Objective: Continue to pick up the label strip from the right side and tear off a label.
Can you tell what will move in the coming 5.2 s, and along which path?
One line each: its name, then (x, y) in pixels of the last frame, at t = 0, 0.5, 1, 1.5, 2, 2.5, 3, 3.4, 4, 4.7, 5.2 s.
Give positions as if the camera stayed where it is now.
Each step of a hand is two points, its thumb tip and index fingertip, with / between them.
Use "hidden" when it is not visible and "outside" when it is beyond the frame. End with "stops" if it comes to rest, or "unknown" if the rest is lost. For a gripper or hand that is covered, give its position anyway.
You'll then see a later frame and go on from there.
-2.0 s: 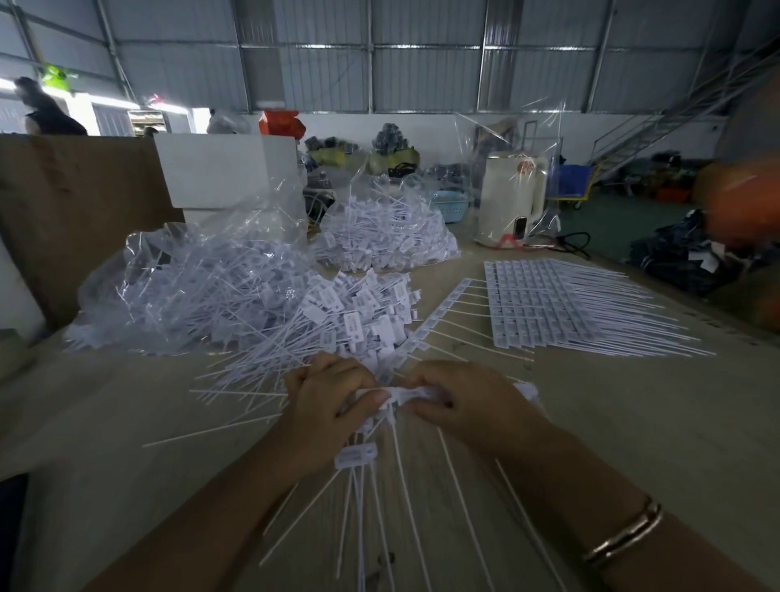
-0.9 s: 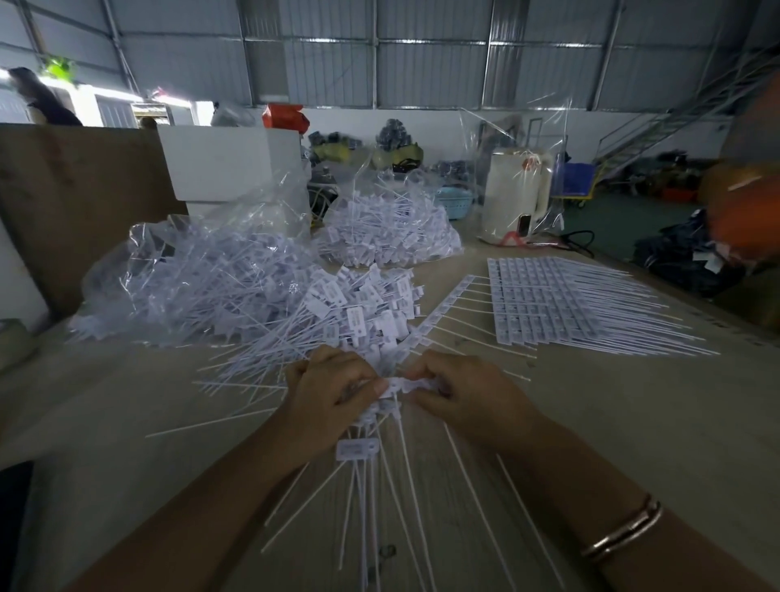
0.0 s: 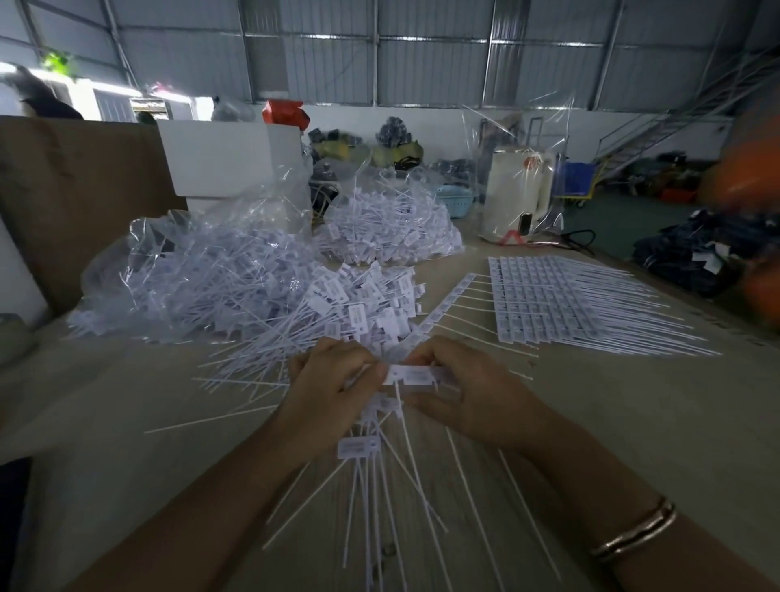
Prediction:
white plastic label strip: (427, 377) (483, 369) (408, 366) (453, 352) (390, 392) hidden hidden hidden hidden hidden hidden
white plastic label strip: (438, 315) (438, 315) (438, 315) (438, 315) (438, 315) (438, 315) (438, 315) (438, 315) (431, 317) (441, 226) (519, 382)
bunch of torn white labels: (361, 446) (361, 446) (361, 446) (361, 446) (362, 439) (353, 418) (334, 339) (333, 227) hidden hidden hidden
left hand: (388, 361)/(382, 383) (349, 356)/(361, 368) (386, 361)/(386, 383) (342, 345)/(345, 368) (386, 432)/(334, 412) (358, 414)/(333, 403) (332, 335)/(322, 352) (322, 242)/(317, 245) (380, 355)/(412, 325) (381, 334)/(397, 301) (373, 386)/(369, 411)
right hand: (398, 394)/(403, 366) (440, 362)/(445, 365) (398, 384)/(400, 358) (433, 355)/(432, 339) (407, 376)/(410, 433) (408, 360)/(381, 393) (442, 336)/(413, 364) (422, 360)/(405, 383) (445, 339)/(418, 326) (455, 219)/(432, 195) (427, 369)/(406, 351)

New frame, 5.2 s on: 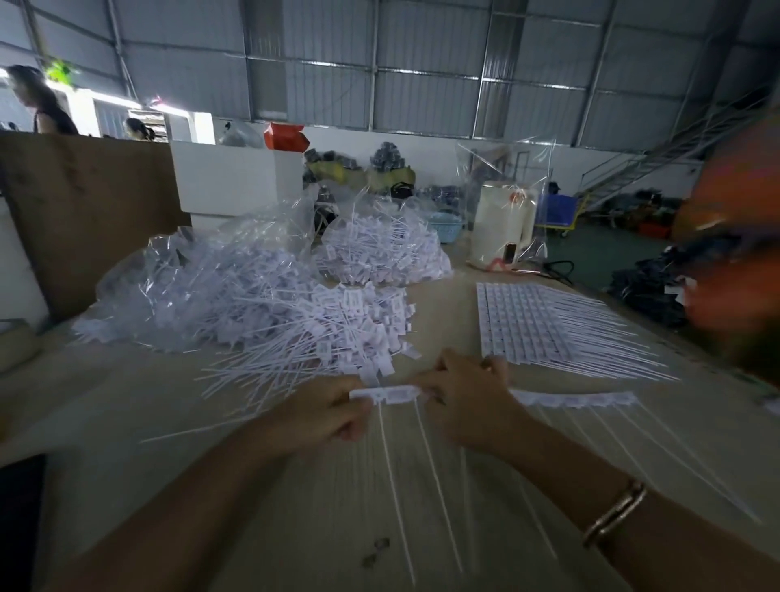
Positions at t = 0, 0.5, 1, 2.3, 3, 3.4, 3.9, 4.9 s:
white plastic label strip: (500, 397) (490, 403) (495, 393) (522, 390) (471, 390) (516, 394) (468, 397) (469, 394)
left hand: (369, 398)/(365, 420) (379, 393)/(371, 415) (379, 381)/(382, 400) (366, 393)/(358, 411) (382, 389)/(370, 403) (364, 384)/(359, 393) (380, 384)/(378, 393) (387, 379)/(377, 394)
right hand: (418, 384)/(399, 367) (375, 402)/(375, 397) (413, 367)/(402, 375) (439, 361)/(434, 369) (392, 404)/(394, 387) (423, 382)/(421, 381) (398, 404)/(401, 390) (370, 404)/(380, 376)

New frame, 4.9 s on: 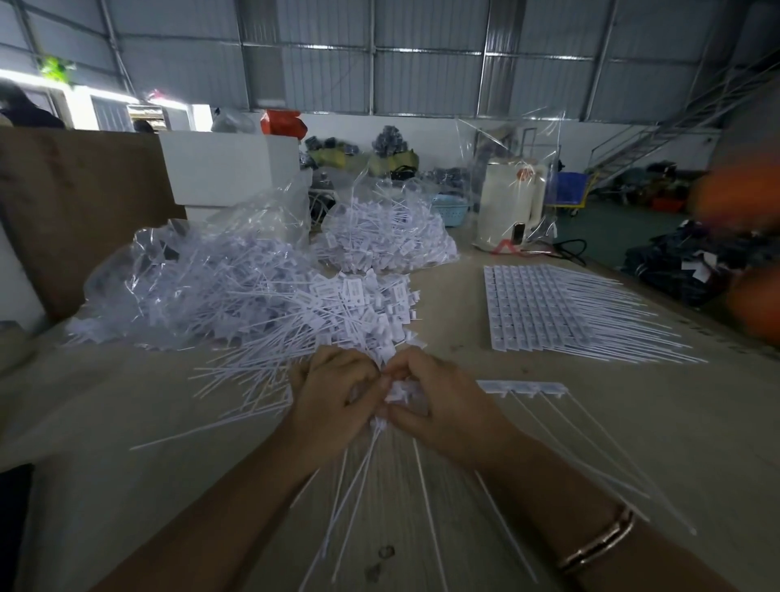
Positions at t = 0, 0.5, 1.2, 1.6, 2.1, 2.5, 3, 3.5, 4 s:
white plastic label strip: (478, 388) (459, 388) (460, 383) (444, 384) (486, 382) (430, 377) (501, 376) (425, 377) (411, 383)
left hand: (389, 374)/(379, 389) (388, 381)/(376, 392) (358, 356)/(375, 357) (378, 371)/(374, 383) (330, 354)/(343, 361) (381, 364)/(377, 379) (352, 358)/(360, 369) (384, 369)/(377, 387) (369, 368)/(362, 385)
right hand: (371, 401)/(381, 371) (407, 380)/(394, 372) (390, 383)/(387, 339) (407, 393)/(406, 372) (431, 375)/(431, 371) (398, 390)/(397, 366) (452, 349)/(445, 358) (375, 397)/(382, 352) (386, 399)/(386, 370)

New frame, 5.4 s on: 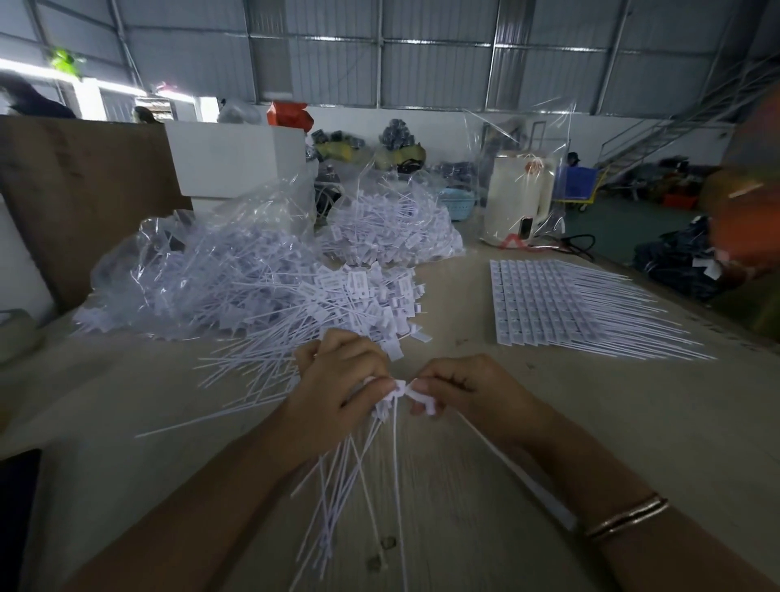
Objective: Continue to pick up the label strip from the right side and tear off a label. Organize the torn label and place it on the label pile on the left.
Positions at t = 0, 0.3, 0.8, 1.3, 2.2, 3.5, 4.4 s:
white plastic label strip: (412, 393) (470, 359) (410, 396) hidden hidden hidden hidden
stack of white label strips: (565, 305) (565, 305) (565, 305) (565, 305) (565, 305) (565, 306) (536, 313)
bunch of torn white labels: (355, 439) (355, 439) (355, 439) (351, 411) (304, 238) hidden hidden
left hand: (393, 374)/(382, 384) (340, 347)/(345, 363) (346, 369)/(297, 396) (364, 413)/(350, 409) (327, 264)/(306, 246) (468, 375)/(474, 374) (515, 355)/(519, 324)
right hand: (414, 382)/(407, 400) (453, 345)/(445, 342) (407, 378)/(420, 410) (418, 384)/(392, 383) (455, 351)/(432, 353) (599, 320)/(595, 309) (517, 316)/(500, 316)

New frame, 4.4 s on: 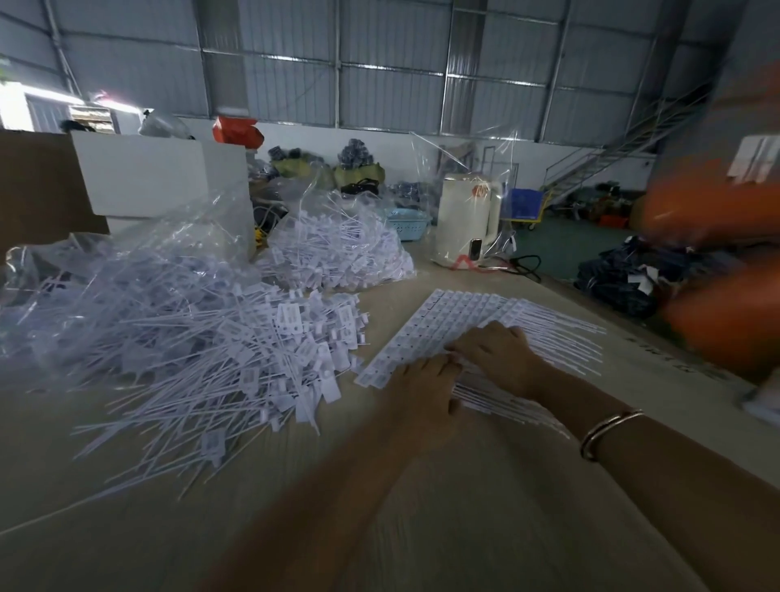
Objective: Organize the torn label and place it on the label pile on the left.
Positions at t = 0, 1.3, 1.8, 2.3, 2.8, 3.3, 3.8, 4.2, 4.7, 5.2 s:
white plastic label strip: hidden (518, 363) (478, 430) (468, 452) (482, 451) (458, 446) (467, 451) (428, 444) (470, 439) (418, 438)
stack of white label strips: (481, 342) hidden (456, 350) stops
right hand: (462, 346)/(446, 345) (379, 373)/(430, 398) (317, 378)/(355, 416) (320, 457)/(330, 447) (320, 453)/(324, 429) (327, 450)/(332, 434) (317, 468)/(325, 438) (332, 459)/(337, 438) (351, 433)/(353, 423) (325, 452)/(329, 434)

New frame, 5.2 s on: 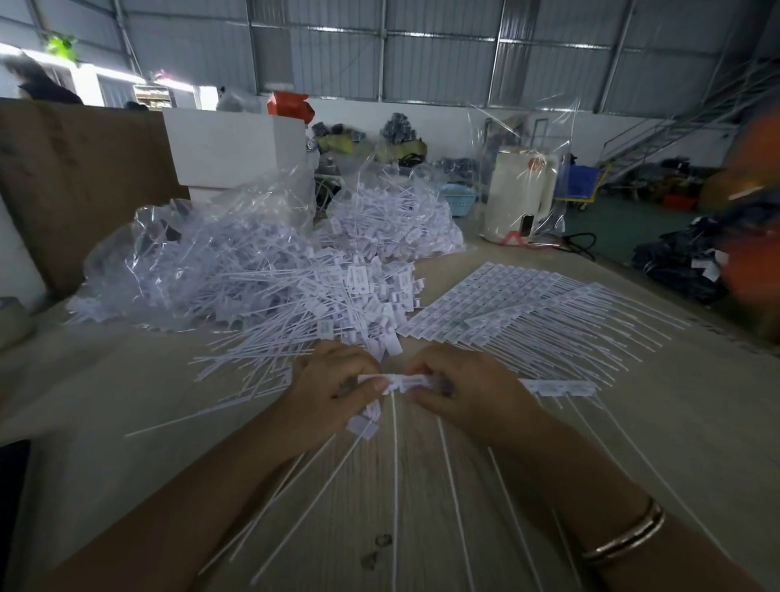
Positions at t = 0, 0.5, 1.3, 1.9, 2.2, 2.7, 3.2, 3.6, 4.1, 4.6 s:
white plastic label strip: (481, 386) (486, 386) (475, 387) (477, 389) (518, 375) (464, 385) (482, 373) (451, 385) (439, 383) (426, 386)
left hand: (387, 376)/(384, 389) (378, 370)/(372, 387) (364, 370)/(368, 385) (393, 374)/(379, 389) (374, 368)/(363, 386) (395, 375)/(379, 394) (372, 369)/(367, 380) (391, 374)/(385, 387) (381, 362)/(372, 379) (373, 352)/(376, 377)
right hand: (399, 391)/(401, 377) (410, 365)/(405, 385) (389, 388)/(395, 381) (405, 394)/(409, 381) (448, 346)/(447, 362) (375, 402)/(386, 369) (426, 352)/(430, 372) (379, 395)/(390, 364) (392, 379)/(383, 369) (381, 396)/(387, 365)

